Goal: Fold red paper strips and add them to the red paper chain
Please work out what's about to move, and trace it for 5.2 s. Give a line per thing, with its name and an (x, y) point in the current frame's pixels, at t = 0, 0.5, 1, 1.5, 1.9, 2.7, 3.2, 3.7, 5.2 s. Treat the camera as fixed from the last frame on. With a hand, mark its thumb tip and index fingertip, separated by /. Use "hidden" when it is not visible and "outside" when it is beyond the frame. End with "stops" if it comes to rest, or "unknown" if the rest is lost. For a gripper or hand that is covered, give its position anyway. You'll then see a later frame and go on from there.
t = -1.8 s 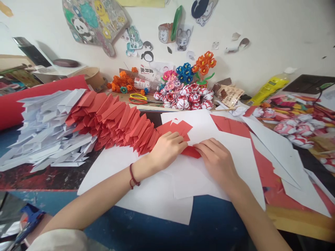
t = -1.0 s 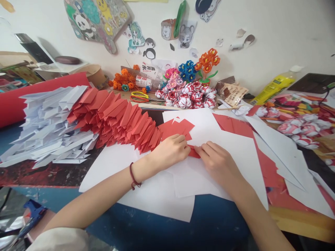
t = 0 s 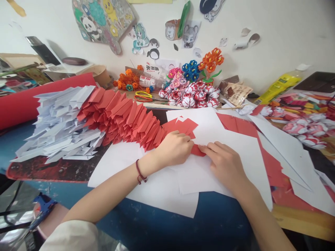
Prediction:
folded red paper strip: (196, 150) (197, 151) (198, 150) (213, 141) (203, 146) (200, 149) (200, 149) stops
left hand: (189, 146)/(185, 149) (195, 145)/(191, 144) (198, 139)/(195, 139) (208, 149)/(197, 146) (194, 145)/(190, 146) (190, 141)/(195, 145) (196, 147)/(195, 144) (195, 146)/(192, 148) (193, 149)/(189, 153)
right hand: (217, 154)/(200, 149) (203, 148)/(201, 148) (206, 147)/(208, 151) (206, 146)/(205, 150) (208, 147)/(211, 149) (208, 148)/(204, 146) (209, 147)/(204, 146) (206, 149)/(201, 149) (208, 153)/(202, 155)

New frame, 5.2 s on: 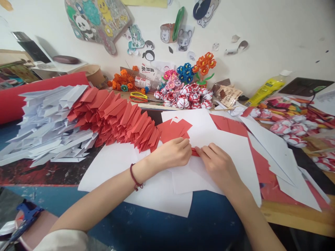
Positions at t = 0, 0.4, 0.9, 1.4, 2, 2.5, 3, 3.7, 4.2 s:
right hand: (202, 153)/(196, 155) (202, 153)/(196, 154) (203, 153)/(196, 151) (210, 154)/(197, 152) (206, 152)/(197, 148) (203, 150)/(196, 151) (202, 155)/(196, 156) (202, 156)/(195, 156) (208, 154)/(197, 157)

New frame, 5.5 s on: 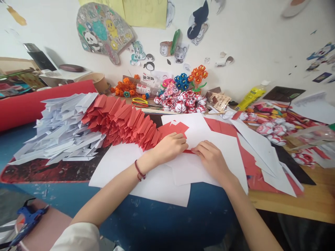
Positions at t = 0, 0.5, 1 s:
right hand: (196, 150)/(194, 153) (196, 192)/(186, 185) outside

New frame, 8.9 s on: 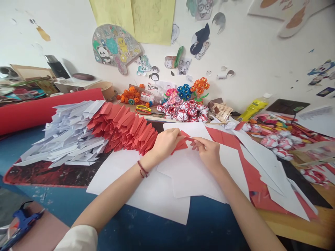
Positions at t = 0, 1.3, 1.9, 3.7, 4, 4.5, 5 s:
folded red paper strip: (187, 138) (183, 135) (180, 133) (182, 149) (182, 154) (129, 117) (109, 117)
left hand: (183, 136)/(178, 139) (182, 134)/(180, 137) (186, 134)/(180, 138) (171, 177)/(183, 171) (176, 156)/(178, 154) (124, 125)/(130, 124) (111, 119)/(111, 123)
right hand: (197, 141)/(190, 140) (183, 139)/(182, 143) (189, 142)/(180, 133) (185, 144)/(184, 148) (185, 152)/(185, 159) (189, 145)/(189, 152) (186, 148)/(179, 146)

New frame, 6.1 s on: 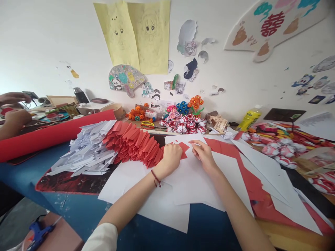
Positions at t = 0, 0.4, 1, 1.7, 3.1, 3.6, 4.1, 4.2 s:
flat red paper piece: (183, 149) (182, 150) (183, 147) (189, 142) (184, 148) stops
left hand: (176, 151)/(176, 152) (173, 147)/(174, 146) (179, 143)/(180, 135) (189, 148)/(187, 139) (185, 143)/(187, 143) (185, 144)/(187, 143) (184, 141)/(186, 143) (184, 141)/(186, 143)

